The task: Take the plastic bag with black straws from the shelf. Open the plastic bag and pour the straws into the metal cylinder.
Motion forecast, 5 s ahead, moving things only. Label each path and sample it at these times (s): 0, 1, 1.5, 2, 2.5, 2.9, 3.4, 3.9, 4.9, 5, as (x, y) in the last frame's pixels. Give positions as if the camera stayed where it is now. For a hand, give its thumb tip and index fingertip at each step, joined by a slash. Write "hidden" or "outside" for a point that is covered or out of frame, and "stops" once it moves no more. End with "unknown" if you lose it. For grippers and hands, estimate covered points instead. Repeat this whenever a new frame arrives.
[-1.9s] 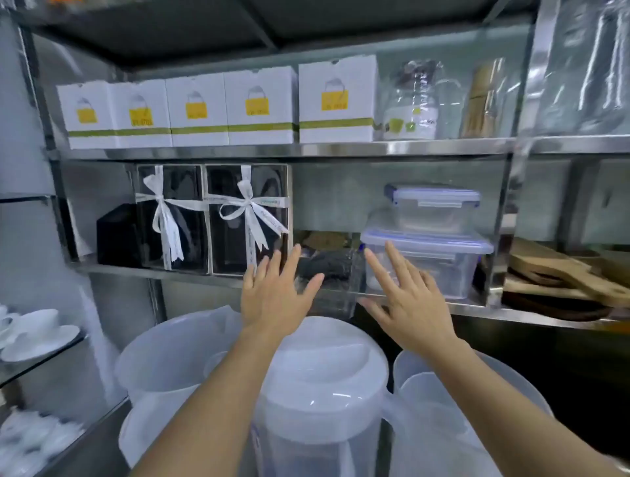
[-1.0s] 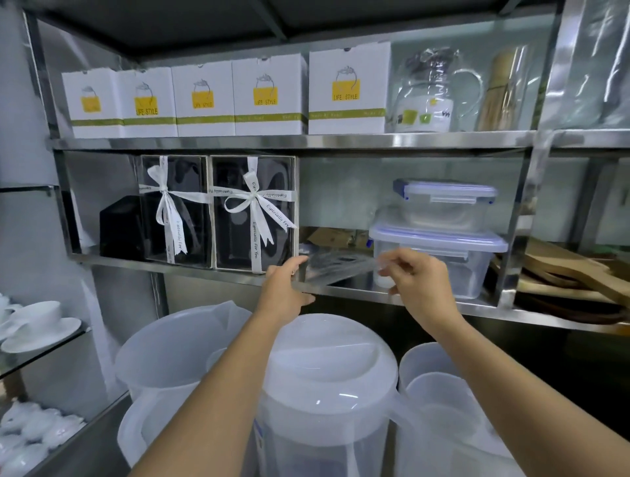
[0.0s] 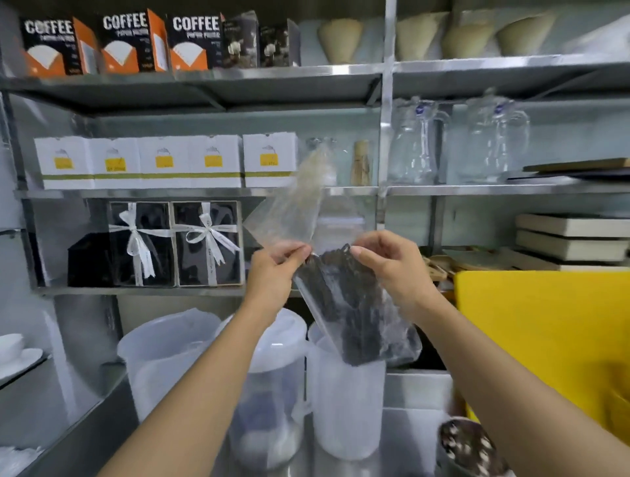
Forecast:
clear plastic bag: (330, 266) outside outside outside outside outside outside outside outside outside
bundle of black straws: (346, 305) outside outside outside outside outside outside outside outside outside
left hand: (308, 248)/(313, 246) outside outside outside outside outside outside outside (576, 406)/(583, 412) (581, 410)/(578, 404)
right hand: (349, 249)/(350, 252) outside outside outside outside outside outside outside outside outside

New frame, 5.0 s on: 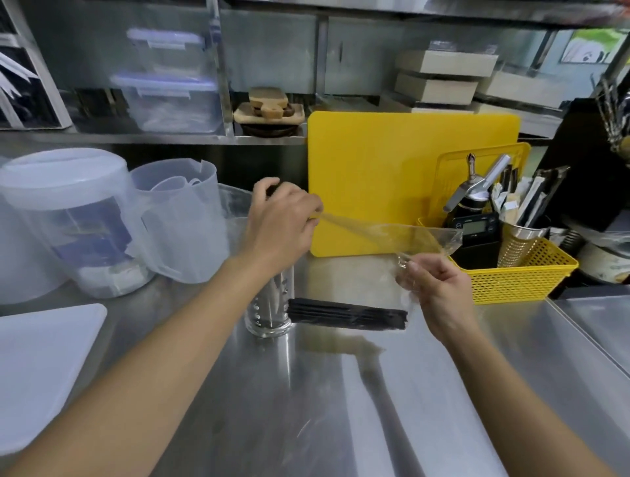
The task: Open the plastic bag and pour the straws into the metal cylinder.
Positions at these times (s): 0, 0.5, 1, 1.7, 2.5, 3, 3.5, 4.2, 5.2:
clear plastic bag: (345, 264) (361, 232) (352, 209) (346, 222) (368, 191) (363, 186) (347, 167) (319, 149) (242, 137)
bundle of black straws: (346, 315) (376, 295) (368, 279) (340, 293) (394, 258) (397, 253) (397, 234) (358, 219) (305, 213)
left hand: (315, 212)/(318, 209) (241, 281)/(240, 290) (277, 255)/(282, 252) (261, 250)/(268, 249) (295, 245)/(304, 245) (303, 242)/(305, 244) (295, 229)/(307, 235) (293, 239)/(308, 236) (282, 254)/(295, 241)
right hand: (407, 264)/(408, 263) (445, 237)/(448, 238) (458, 221)/(460, 218) (417, 291)/(410, 284) (469, 203)/(463, 201) (465, 192)/(462, 191) (457, 160)/(454, 160) (394, 126)/(393, 123) (299, 90)/(300, 92)

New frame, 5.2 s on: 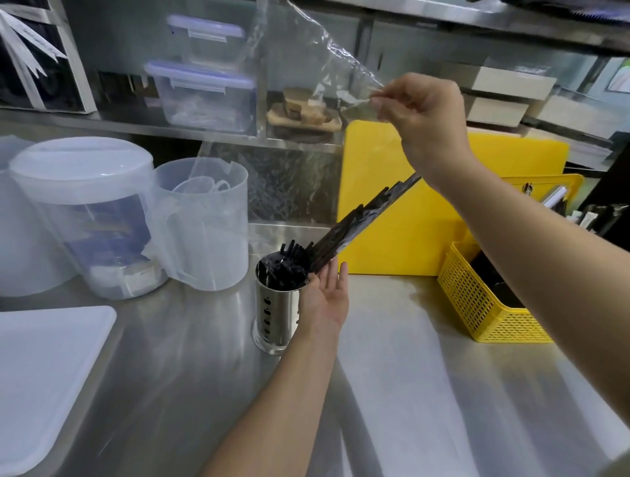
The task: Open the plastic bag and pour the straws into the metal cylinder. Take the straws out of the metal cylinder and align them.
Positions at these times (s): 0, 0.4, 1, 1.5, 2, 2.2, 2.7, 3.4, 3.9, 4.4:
clear plastic bag: (300, 148) (282, 142) (266, 129) (295, 116) (399, 116) (429, 132) (464, 378) (461, 406) stops
bundle of black straws: (345, 231) (305, 255) (286, 267) (286, 267) (286, 267) (286, 267) (286, 267) (286, 267) (286, 267) (296, 264)
left hand: (315, 274)/(329, 260) (310, 270)/(328, 258) (308, 266)/(330, 255) (313, 257)/(339, 252) (340, 232)/(359, 237) (345, 239)/(352, 244) (378, 382)/(379, 386) (338, 386)/(329, 391) (260, 313)/(243, 302) (294, 265)/(289, 246)
right hand: (372, 101)/(369, 102) (345, 74)/(343, 79) (320, 57)/(330, 53) (371, 18)/(379, 19) outside (608, 90)/(624, 96) (569, 387)/(569, 399) (551, 411)/(570, 410) (372, 310)/(386, 298) (303, 264)/(323, 256)

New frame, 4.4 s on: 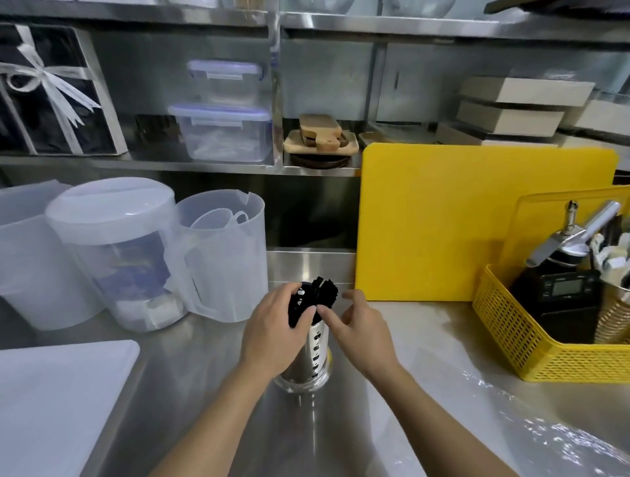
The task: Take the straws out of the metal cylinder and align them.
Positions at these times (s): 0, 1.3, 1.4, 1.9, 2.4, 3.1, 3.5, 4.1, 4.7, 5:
bundle of black straws: (313, 298) (336, 260) (338, 254) (341, 243) (327, 331) (332, 364) (336, 376) (333, 390) (323, 400) (296, 405)
left hand: (310, 302)/(305, 281) (347, 277)/(341, 251) (349, 266)/(348, 257) (353, 251)/(354, 234) (348, 298)/(352, 309) (356, 348)/(369, 352) (361, 363)/(373, 358) (363, 381)/(379, 379) (351, 400)/(370, 394) (336, 385)/(348, 394)
right hand: (319, 300)/(342, 289) (336, 231)/(346, 234) (334, 224)/(345, 227) (325, 220)/(345, 225) (335, 266)/(327, 274) (336, 309)/(331, 326) (337, 317)/(339, 322) (346, 317)/(360, 338) (361, 307)/(363, 322) (443, 267)/(435, 282)

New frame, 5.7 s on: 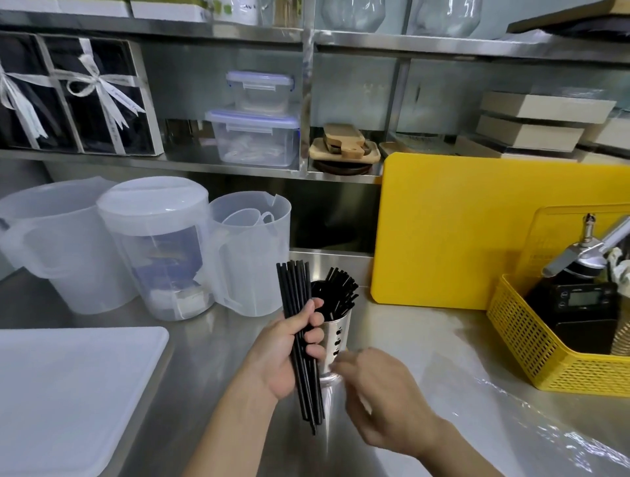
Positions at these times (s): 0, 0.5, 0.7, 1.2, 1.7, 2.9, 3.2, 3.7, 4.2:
bundle of black straws: (302, 344) (346, 368) (345, 391) (347, 408) (341, 419) (304, 440) (311, 380) (299, 326) (285, 298)
left hand: (320, 304)/(327, 303) (369, 336)/(381, 347) (367, 368)/(377, 362) (372, 395)/(390, 389) (368, 406)/(388, 403) (347, 422)/(332, 424) (310, 310)/(310, 342) (295, 282)/(302, 296) (305, 265)/(298, 295)
right hand: (345, 376)/(328, 362) (350, 308)/(342, 323) (345, 336)/(346, 339) (367, 334)/(363, 337) (371, 335)/(367, 338) (423, 286)/(431, 296) (410, 295)/(420, 301) (343, 343)/(338, 352) (357, 316)/(355, 329)

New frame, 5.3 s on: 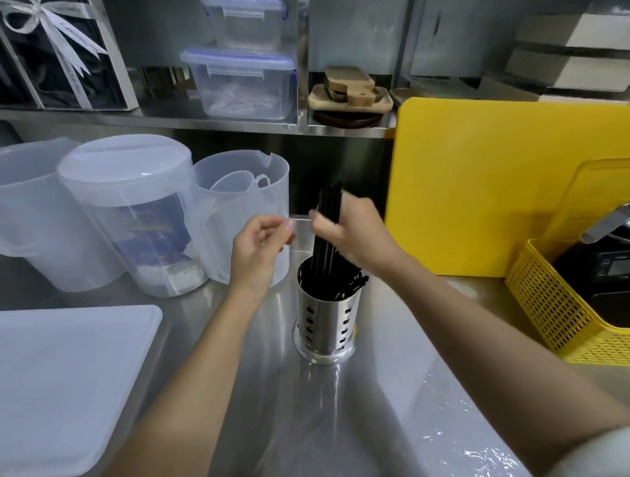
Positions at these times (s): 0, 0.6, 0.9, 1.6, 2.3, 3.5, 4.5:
bundle of black straws: (328, 241) (327, 284) (334, 277) (332, 277) (343, 245) (325, 193) (341, 328)
left hand: (290, 222)/(290, 223) (321, 256)/(319, 247) (311, 249)/(319, 249) (325, 234)/(325, 230) (361, 241)/(366, 226) (291, 146)/(303, 148) (322, 238)/(326, 259)
right hand: (307, 213)/(323, 222) (317, 301)/(306, 271) (330, 246)/(323, 228) (328, 252)/(334, 253) (337, 207)/(345, 217) (354, 220)/(357, 241) (373, 316)/(353, 333)

